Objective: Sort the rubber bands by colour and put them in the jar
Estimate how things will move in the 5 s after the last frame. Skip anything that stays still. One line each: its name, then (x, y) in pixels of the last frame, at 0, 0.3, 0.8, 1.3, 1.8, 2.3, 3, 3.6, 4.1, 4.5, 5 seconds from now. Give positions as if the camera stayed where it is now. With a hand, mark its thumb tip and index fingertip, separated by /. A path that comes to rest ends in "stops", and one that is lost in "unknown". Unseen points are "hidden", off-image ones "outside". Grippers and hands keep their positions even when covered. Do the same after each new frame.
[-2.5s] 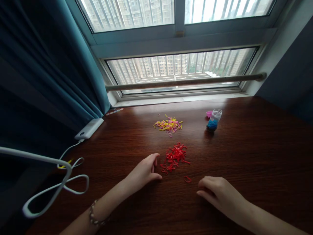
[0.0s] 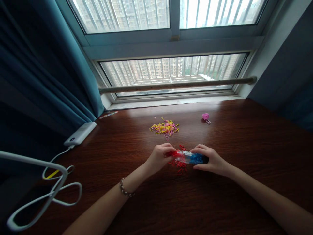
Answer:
clear plastic jar: (192, 158) (192, 156) (191, 158) (191, 159) (191, 155) (191, 156) (191, 155) (192, 163) (187, 159) (177, 153) (165, 139)
bunch of red rubber bands: (178, 158) (178, 157) (179, 158) (178, 158) (177, 158) (178, 158) (178, 157) (177, 159) (172, 158) stops
left hand: (176, 156)/(178, 155) (177, 156)/(178, 150) (175, 153)/(175, 150) (176, 156)/(175, 154) (173, 150)/(175, 147) (174, 153)/(175, 146) (177, 154)/(175, 151) (175, 152)/(176, 148) (182, 162)/(182, 149) (181, 161)/(180, 147) (168, 147)/(167, 137)
right hand: (196, 168)/(191, 154) (196, 167)/(192, 153) (195, 169)/(190, 155) (194, 169)/(190, 156) (194, 166)/(191, 153) (194, 167)/(191, 154) (195, 165)/(191, 154) (194, 165)/(191, 164) (193, 171)/(185, 156) (187, 171)/(182, 154) (174, 167)/(170, 155)

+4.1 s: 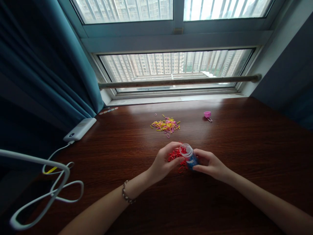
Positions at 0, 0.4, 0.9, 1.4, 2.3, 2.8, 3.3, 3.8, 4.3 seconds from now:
clear plastic jar: (189, 157) (179, 151) (166, 137) (162, 138) (165, 142) (166, 143) (151, 135) (154, 134) (161, 137)
bunch of red rubber bands: (176, 155) (176, 155) (175, 155) (180, 157) (181, 155) (182, 157) (184, 152) (185, 161) (187, 160)
left hand: (184, 160)/(184, 147) (183, 159)/(182, 145) (170, 144)/(168, 135) (162, 141)/(165, 139) (167, 148)/(165, 139) (167, 147)/(164, 138) (152, 139)/(154, 133) (155, 139)/(155, 134) (162, 144)/(159, 136)
right hand: (194, 169)/(187, 154) (189, 169)/(183, 152) (175, 164)/(171, 152) (182, 153)/(177, 154) (179, 137)/(176, 137) (178, 138)/(178, 131) (169, 169)/(166, 167) (181, 149)/(176, 150) (185, 167)/(186, 153)

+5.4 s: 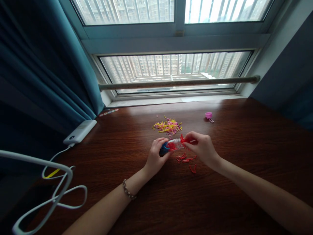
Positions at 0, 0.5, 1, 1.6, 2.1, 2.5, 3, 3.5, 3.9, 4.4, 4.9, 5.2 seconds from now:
clear plastic jar: (171, 146) (172, 147) (171, 147) (173, 146) (208, 143) (214, 153) (220, 151) (221, 151) (221, 151) (216, 155) (216, 157) (216, 158)
bunch of red rubber bands: (184, 142) (183, 145) (182, 145) (188, 161) (188, 161) (197, 165) (195, 164) (199, 161) (198, 163) (199, 150) (206, 152) (206, 154)
left hand: (171, 151)/(170, 141) (172, 152)/(171, 142) (172, 152)/(171, 142) (172, 152)/(173, 144) (185, 170)/(178, 147) (196, 173)/(199, 156) (194, 183)/(190, 158) (199, 167)/(200, 161) (193, 162)/(194, 163) (197, 152)/(196, 151) (203, 155)/(205, 154) (204, 154)/(202, 149)
right hand: (184, 142)/(184, 141) (187, 144)/(184, 144) (185, 142)/(183, 143) (189, 144)/(184, 139) (207, 150)/(207, 138) (215, 161)/(213, 148) (222, 159)/(220, 147) (222, 159)/(221, 146) (223, 159)/(222, 146) (217, 159)/(212, 149) (216, 164)/(210, 152) (215, 165)/(209, 152)

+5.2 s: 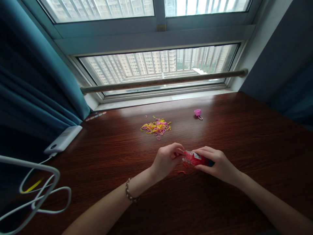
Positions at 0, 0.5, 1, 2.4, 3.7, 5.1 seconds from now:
clear plastic jar: (198, 159) (198, 156) (199, 154) (202, 151) (179, 153) (175, 148)
bunch of red rubber bands: (187, 157) (186, 153) (189, 154) (195, 151) (174, 153) (173, 145)
left hand: (185, 157)/(184, 152) (180, 153)/(184, 148) (179, 152)/(182, 150) (188, 163)/(190, 161) (169, 151)/(169, 150) (151, 138)/(158, 124)
right hand: (198, 167)/(192, 154) (199, 164)/(194, 151) (200, 161)/(196, 149) (202, 157)/(199, 145) (177, 162)/(174, 150) (172, 152)/(170, 139)

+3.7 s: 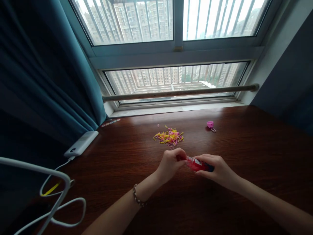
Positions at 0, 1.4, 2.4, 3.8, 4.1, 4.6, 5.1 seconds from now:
clear plastic jar: (200, 165) (196, 159) (220, 128) stops
bunch of red rubber bands: (194, 164) (193, 156) (221, 126) stops
yellow rubber band: hidden hidden hidden (163, 142) (179, 166) (177, 174) (177, 174)
yellow rubber band: hidden hidden hidden (182, 133) (183, 132) (178, 148) (177, 182)
left hand: (189, 162)/(188, 161) (175, 147)/(180, 133) (157, 140)/(157, 134) (163, 144)/(163, 145) (175, 163)/(176, 164) (154, 141)/(156, 134) (154, 142)/(156, 139)
right hand: (198, 174)/(193, 161) (194, 162)/(189, 150) (218, 130)/(226, 123) (184, 133)/(183, 133) (185, 132)/(185, 132) (181, 147)/(178, 146) (183, 133)/(183, 136)

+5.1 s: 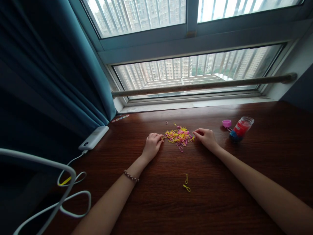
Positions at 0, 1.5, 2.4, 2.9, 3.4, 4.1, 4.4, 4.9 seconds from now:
yellow rubber band: (194, 138) (185, 178) stops
yellow rubber band: (163, 138) (170, 141) (176, 186) stops
yellow rubber band: hidden hidden hidden hidden hidden (171, 137) (182, 164) (181, 166)
left hand: (163, 141)/(164, 137) (169, 144)/(171, 144) (163, 133)/(162, 133) (166, 135)/(169, 133) (162, 133)/(163, 130) (171, 139)/(170, 140) (178, 165)/(178, 167) (171, 143)/(171, 142)
right hand: (195, 132)/(194, 135) (193, 137)/(192, 133) (181, 151)/(179, 151) (190, 135)/(189, 136) (191, 135)/(189, 136) (183, 145)/(178, 140) (186, 141)/(180, 138) (184, 144)/(178, 141)

